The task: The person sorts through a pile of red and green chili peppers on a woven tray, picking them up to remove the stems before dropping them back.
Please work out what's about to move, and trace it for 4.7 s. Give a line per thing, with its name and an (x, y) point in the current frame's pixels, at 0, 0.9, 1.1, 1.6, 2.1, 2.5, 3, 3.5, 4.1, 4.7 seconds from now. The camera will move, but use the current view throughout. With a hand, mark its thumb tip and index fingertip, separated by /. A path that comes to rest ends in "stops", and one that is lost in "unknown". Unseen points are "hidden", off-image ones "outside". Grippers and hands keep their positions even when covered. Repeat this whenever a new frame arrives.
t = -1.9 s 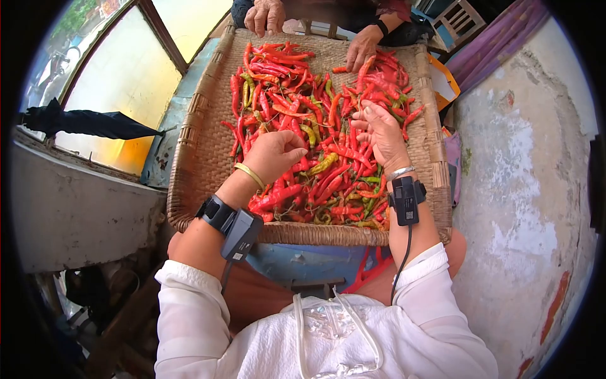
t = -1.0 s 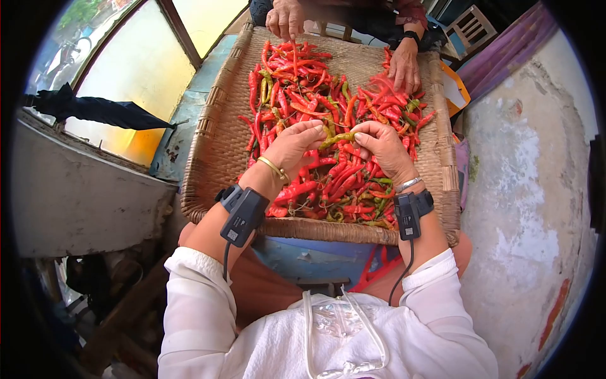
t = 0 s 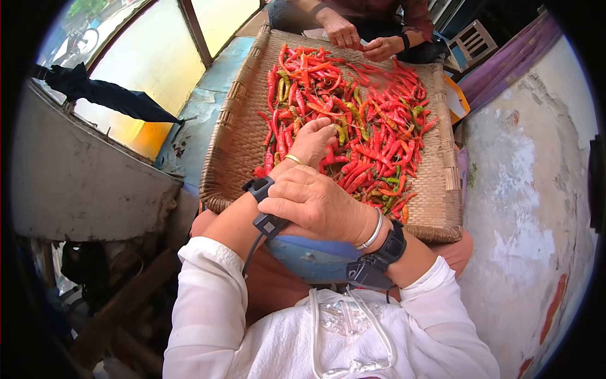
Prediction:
long red chili: hidden (352, 178) (349, 177) (345, 153) (370, 110) stops
left hand: (334, 126)/(330, 121) (349, 154)/(350, 151) (350, 161)/(350, 156) (353, 165)/(344, 168) (347, 165)/(346, 145) (362, 150)/(363, 143) (353, 168)/(346, 167) (325, 188)/(323, 175) (349, 159)/(348, 156) (331, 168)/(330, 153)
right hand: (283, 230)/(268, 207) (369, 173)/(370, 168) (374, 169)/(374, 166) (380, 146)/(376, 147) (383, 136)/(376, 127) (396, 137)/(387, 127) (370, 143)/(368, 146) (351, 169)/(344, 164) (354, 170)/(350, 160) (373, 148)/(371, 143)

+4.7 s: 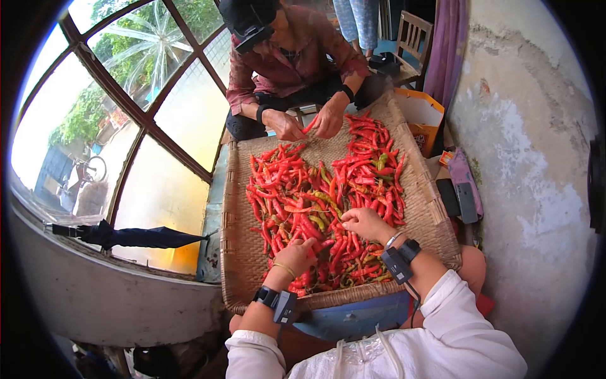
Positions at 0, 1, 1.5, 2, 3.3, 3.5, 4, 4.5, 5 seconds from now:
slender yellow-green chili: hidden hidden hidden hidden (318, 245) (316, 241) (337, 196) hidden hidden
curved red chili: hidden hidden hidden hidden hidden hidden hidden (320, 236) (325, 224)
left hand: (315, 257)/(312, 245) (304, 242)/(298, 232) (303, 250)/(296, 237) (313, 256)/(308, 252) (311, 246)/(307, 245) (311, 241)/(308, 242) (304, 239)/(302, 239) (316, 237)/(313, 238) (320, 234)/(314, 230)
right hand: (343, 226)/(344, 219) (377, 178)/(369, 174) (326, 262)/(324, 252) (313, 255)/(317, 257) (323, 248)/(326, 243) (319, 240)/(319, 238) (358, 187)/(355, 184) (320, 228)/(317, 228) (337, 210)/(335, 212)

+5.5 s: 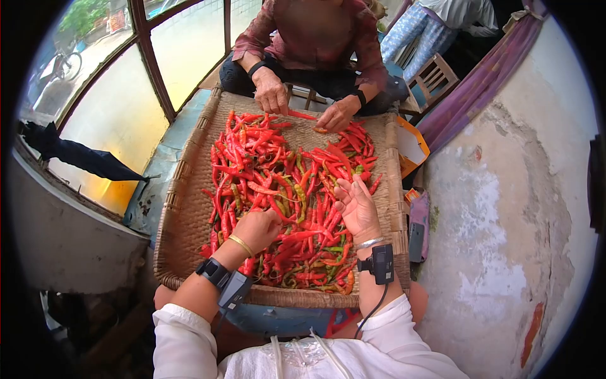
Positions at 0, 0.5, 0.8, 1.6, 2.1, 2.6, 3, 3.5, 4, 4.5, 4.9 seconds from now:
tapered red chili: hidden (288, 237) (298, 236) (326, 181) (326, 181) (326, 181) (326, 181) (326, 181) (326, 181) hidden hidden
small red chili: hidden hidden hidden hidden hidden (290, 242) (319, 198) hidden hidden hidden hidden
left hand: (278, 226)/(276, 222) (285, 244)/(289, 229) (292, 247)/(290, 239) (278, 263)/(270, 257) (277, 263)/(270, 256) (291, 235)/(287, 232) (287, 243)/(287, 236) (259, 223)/(251, 215) (278, 225)/(276, 222) (279, 213)/(277, 213) (284, 216)/(281, 218)
right hand: (356, 183)/(350, 174) (297, 240)/(295, 231) (310, 232)/(304, 231) (284, 256)/(279, 247) (289, 254)/(279, 245) (287, 253)/(290, 245) (332, 193)/(327, 192) (310, 227)/(314, 219) (326, 205)/(328, 208) (330, 198)/(328, 200) (285, 219)/(281, 215)

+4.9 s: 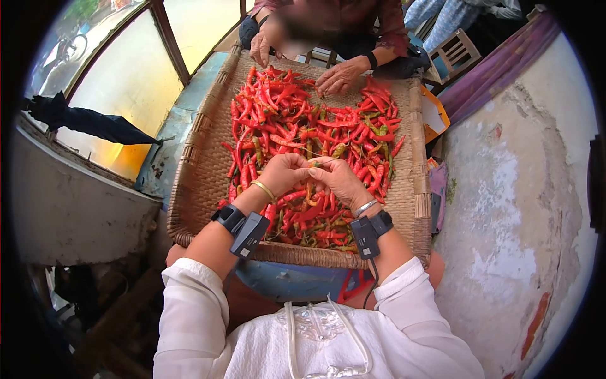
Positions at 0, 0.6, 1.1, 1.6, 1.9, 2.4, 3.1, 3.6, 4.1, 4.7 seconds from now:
left hand: (310, 168)/(306, 171) (309, 175)/(307, 175) (312, 187)/(310, 181) (289, 167)/(284, 151) (284, 186)/(273, 163) (300, 179)/(299, 162) (298, 175)/(298, 164) (274, 168)/(267, 150) (281, 165)/(276, 164) (310, 192)/(308, 187)
right hand: (311, 171)/(306, 168) (326, 165)/(330, 151) (316, 172)/(312, 169) (315, 175)/(316, 165) (309, 184)/(311, 172) (302, 180)/(299, 175) (382, 133)/(375, 130) (308, 180)/(310, 171) (304, 178)/(304, 176) (336, 156)/(335, 158)

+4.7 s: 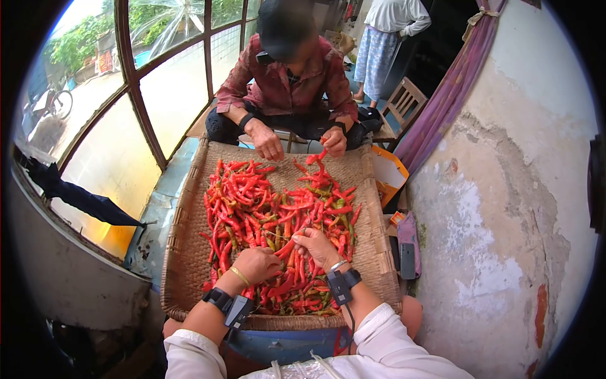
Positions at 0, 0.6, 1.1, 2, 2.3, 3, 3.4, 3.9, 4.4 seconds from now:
curved olive-green chili: hidden hidden hidden hidden hidden (272, 245) (272, 245) (278, 258) hidden
left hand: (278, 269)/(276, 265) (254, 262)/(253, 251) (273, 264)/(276, 259) (269, 243)/(269, 244) (272, 250)/(270, 232) (254, 254)/(248, 232) (261, 257)/(256, 236) (271, 253)/(272, 248) (272, 243)/(274, 236)
right hand: (296, 236)/(296, 238) (281, 254)/(281, 250) (279, 247)/(276, 257) (278, 248)/(273, 254) (280, 249)/(279, 260) (287, 250)/(287, 244) (275, 257)/(277, 248) (273, 253)/(275, 261) (308, 225)/(299, 229)

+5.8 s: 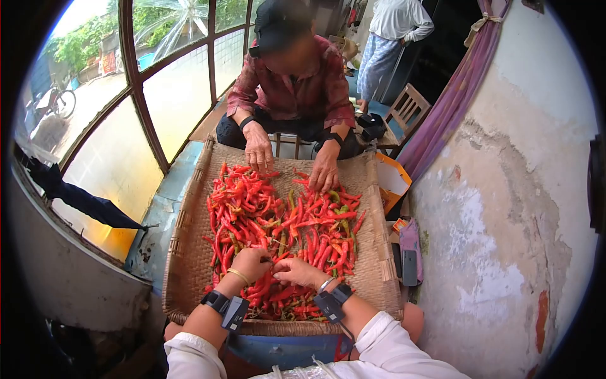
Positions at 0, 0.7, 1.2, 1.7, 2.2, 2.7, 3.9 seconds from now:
short orange-red chili: hidden hidden (284, 260) (274, 247) hidden hidden hidden
left hand: (269, 265)/(268, 258) (274, 254)/(273, 250) (281, 271)/(279, 268) (277, 256)/(273, 259) (276, 253)/(273, 258) (274, 251)/(274, 255) (248, 232)/(251, 234)
right hand: (274, 276)/(272, 274) (280, 257)/(280, 265) (290, 250)/(288, 259) (339, 218)/(330, 219) (310, 232)/(309, 234) (273, 273)/(269, 266) (279, 272)/(272, 274)

